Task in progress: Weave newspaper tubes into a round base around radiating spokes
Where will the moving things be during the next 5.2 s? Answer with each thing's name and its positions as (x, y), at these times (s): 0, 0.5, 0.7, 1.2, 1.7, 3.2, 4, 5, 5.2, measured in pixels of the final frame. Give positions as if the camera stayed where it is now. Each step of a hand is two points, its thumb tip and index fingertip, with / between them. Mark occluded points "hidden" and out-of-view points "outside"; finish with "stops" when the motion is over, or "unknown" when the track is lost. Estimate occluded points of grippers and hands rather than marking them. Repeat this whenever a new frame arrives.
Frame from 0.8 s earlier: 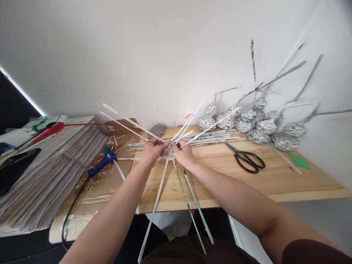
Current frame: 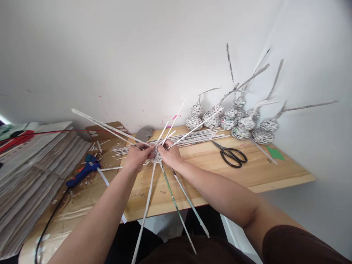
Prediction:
woven newspaper base with spokes: (157, 155) (152, 154) (152, 154) (154, 153) (155, 153) (154, 153) (152, 154) (156, 136) (166, 134)
left hand: (159, 147)/(154, 146) (151, 145)/(147, 144) (150, 146)/(148, 144) (155, 146)/(150, 144) (154, 146)/(152, 146) (154, 145)/(150, 144) (155, 145)/(152, 146) (153, 128)/(151, 130) unknown
right hand: (158, 146)/(157, 146) (153, 146)/(155, 148) (153, 146)/(154, 148) (155, 143)/(158, 148) (155, 144)/(158, 149) (153, 144)/(154, 145) (153, 145)/(155, 147) (152, 141)/(153, 138) (161, 131)/(163, 135)

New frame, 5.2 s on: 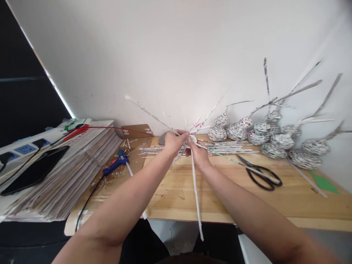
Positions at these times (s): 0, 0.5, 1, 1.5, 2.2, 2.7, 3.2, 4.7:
woven newspaper base with spokes: (191, 141) (183, 150) (182, 155) stops
right hand: (187, 138)/(187, 142) (183, 143)/(184, 147) (182, 145)/(185, 149) (184, 145)/(184, 148) (186, 144)/(186, 147) (180, 148)/(181, 150) (184, 147)/(185, 150) (183, 148)/(183, 152)

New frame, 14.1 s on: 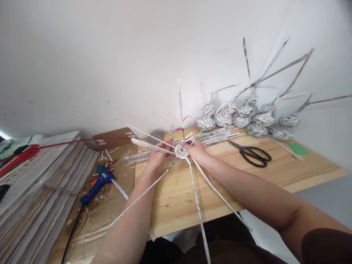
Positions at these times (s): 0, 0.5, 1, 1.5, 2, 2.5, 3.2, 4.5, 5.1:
woven newspaper base with spokes: (181, 151) (183, 156) (179, 157) (176, 158) (178, 159) (178, 157) (179, 157) (174, 154) (169, 152)
left hand: (176, 147)/(173, 141) (181, 151)/(177, 146) (179, 151)/(175, 147) (178, 151)/(173, 149) (179, 152)/(171, 151) (180, 149)/(173, 149) (180, 149)/(174, 148) (176, 148)/(174, 149) (170, 145)/(167, 147)
right hand: (180, 143)/(180, 144) (177, 151)/(178, 149) unknown

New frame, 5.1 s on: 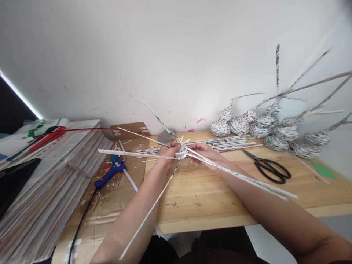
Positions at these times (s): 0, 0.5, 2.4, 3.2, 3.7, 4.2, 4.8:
right hand: (188, 151)/(189, 150) (186, 162)/(182, 150) (184, 163)/(182, 148) (183, 160)/(181, 149) (186, 154)/(183, 157) (185, 154)/(185, 158) (186, 152)/(188, 158)

